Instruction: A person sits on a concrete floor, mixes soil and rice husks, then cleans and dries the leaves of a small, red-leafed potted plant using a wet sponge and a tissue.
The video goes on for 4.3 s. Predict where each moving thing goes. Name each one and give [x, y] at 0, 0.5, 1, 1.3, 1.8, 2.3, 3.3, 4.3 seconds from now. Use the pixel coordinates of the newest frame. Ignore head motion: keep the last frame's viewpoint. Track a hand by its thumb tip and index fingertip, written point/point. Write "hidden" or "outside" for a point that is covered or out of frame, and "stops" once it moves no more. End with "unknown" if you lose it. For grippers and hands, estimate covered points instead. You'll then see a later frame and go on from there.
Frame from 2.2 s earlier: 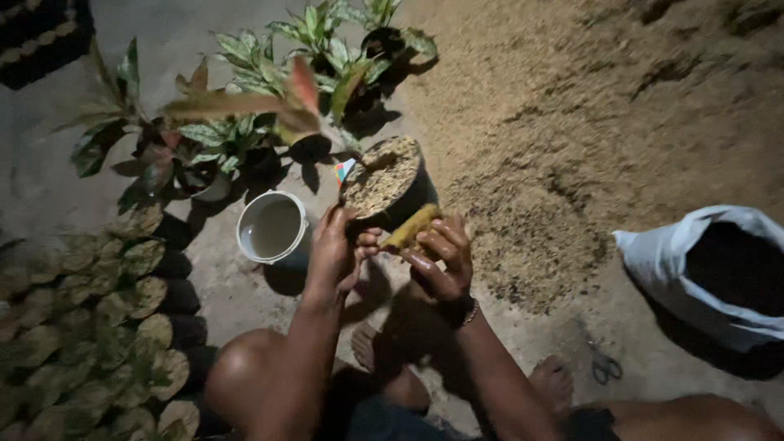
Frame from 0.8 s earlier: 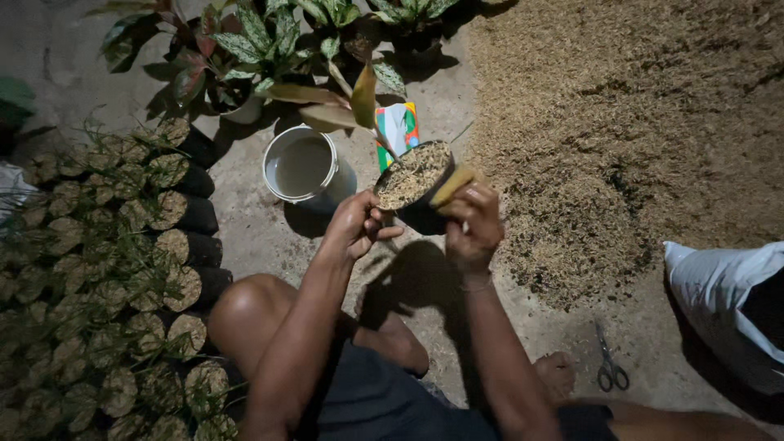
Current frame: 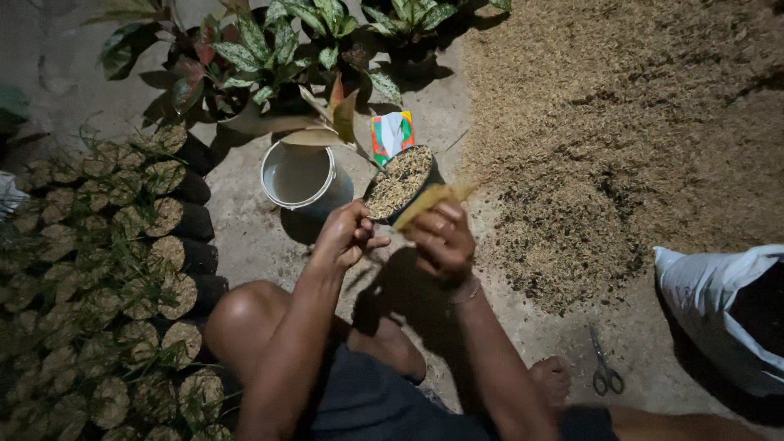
black pot with red-leafed plant: [405, 187] [417, 196] [407, 187] [409, 190] [434, 199] [497, 184] [370, 190] [367, 203]
yellow sponge: [428, 202] [459, 193] [451, 207] [476, 212] [473, 249] [507, 252] [390, 203] [409, 178]
left hand: [371, 218]/[369, 214] [377, 223]/[377, 216] [369, 218]/[367, 213] [369, 221]/[364, 217] [390, 208]/[392, 200] [449, 164]/[451, 169] [332, 208]/[368, 203] [329, 210]/[364, 201]
right hand: [418, 259]/[409, 241] [470, 207]/[461, 217] [442, 248]/[433, 250] [487, 232]/[478, 231] [472, 245]/[473, 202] [511, 219]/[515, 201] [381, 238]/[383, 232] [429, 206]/[411, 192]

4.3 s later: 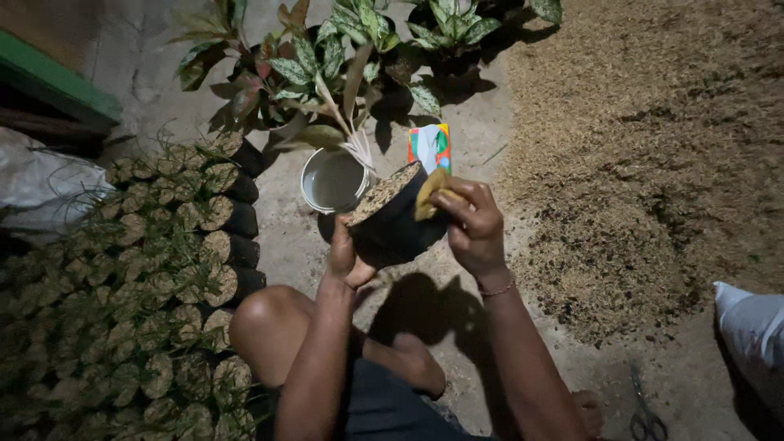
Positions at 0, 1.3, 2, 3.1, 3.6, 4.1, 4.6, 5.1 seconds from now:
black pot with red-leafed plant: [394, 216] [411, 233] [410, 216] [403, 212] [416, 216] [420, 226] [398, 225] [407, 233]
yellow sponge: [432, 194] [453, 203] [462, 226] [452, 231] [434, 222] [475, 210] [445, 236] [443, 242]
left hand: [358, 220]/[392, 214] [370, 234]/[398, 227] [363, 203]/[407, 204] [357, 212]/[405, 227] [377, 220]/[420, 229] [373, 228]/[413, 222] [354, 230]/[401, 221] [367, 229]/[413, 226]
right hand: [452, 222]/[433, 207] [464, 222]/[454, 221] [423, 269]/[453, 204] [451, 244]/[461, 241] [435, 239]/[435, 233] [468, 227]/[462, 214] [448, 260]/[445, 264] [432, 282]/[429, 276]

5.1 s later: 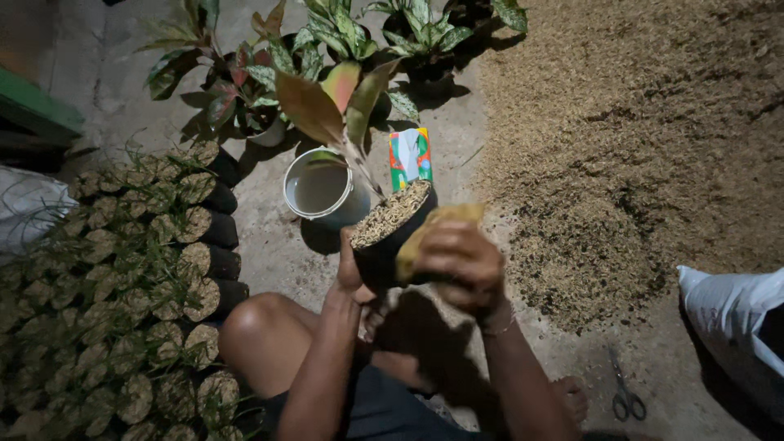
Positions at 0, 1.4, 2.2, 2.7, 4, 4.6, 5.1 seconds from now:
black pot with red-leafed plant: [394, 229] [412, 221] [432, 199] [410, 209] [406, 228] [390, 226] [406, 212]
yellow sponge: [435, 233] [468, 278] [514, 242] [547, 216] [463, 225] [448, 239] [450, 216]
left hand: [355, 226]/[400, 222] [368, 216]/[403, 219] [397, 221]/[418, 218] [360, 197]/[407, 206] [357, 234]/[395, 217] [367, 217]/[399, 210] [365, 218]/[395, 209]
right hand: [425, 272]/[422, 266] [467, 243]/[458, 218] [443, 252]/[475, 204] [544, 240]/[565, 227] [469, 241]/[456, 226] [474, 273]/[452, 261] [458, 234]/[453, 221]

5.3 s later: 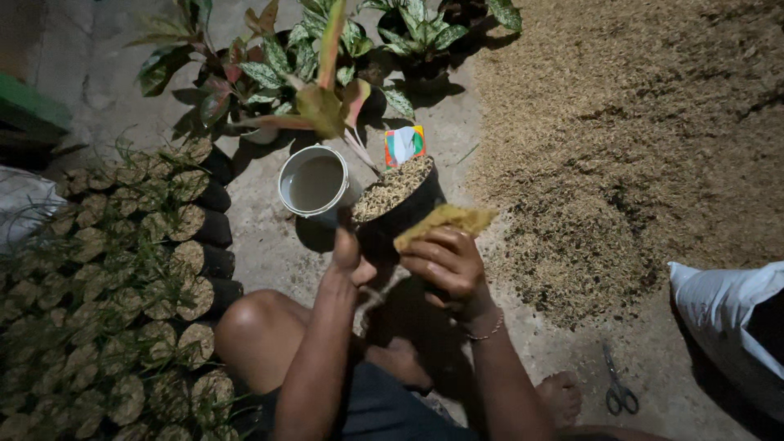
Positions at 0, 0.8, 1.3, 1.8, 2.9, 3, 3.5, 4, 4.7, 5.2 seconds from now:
black pot with red-leafed plant: [398, 205] [415, 217] [441, 202] [401, 200] [407, 225] [406, 233] [400, 225] [398, 228] [393, 203] [433, 165]
yellow sponge: [443, 224] [462, 282] [441, 272] [469, 261] [454, 211] [458, 206] [447, 232] [506, 206] [485, 228] [470, 206]
left hand: [359, 215]/[394, 209] [375, 217]/[395, 231] [382, 210]/[405, 213] [358, 207]/[391, 209] [366, 224]/[396, 221] [362, 229]/[389, 225] [358, 226]/[393, 219] [353, 231]/[385, 223] [352, 214]/[380, 207] [403, 185]/[423, 193]
right hand: [423, 302]/[404, 269] [450, 260]/[458, 219] [436, 267]/[477, 220] [476, 244]/[496, 211] [452, 249]/[451, 247] [470, 242]/[463, 229] [455, 254]/[447, 265] [501, 230]/[513, 219] [494, 243]/[492, 233] [476, 243]/[464, 231]

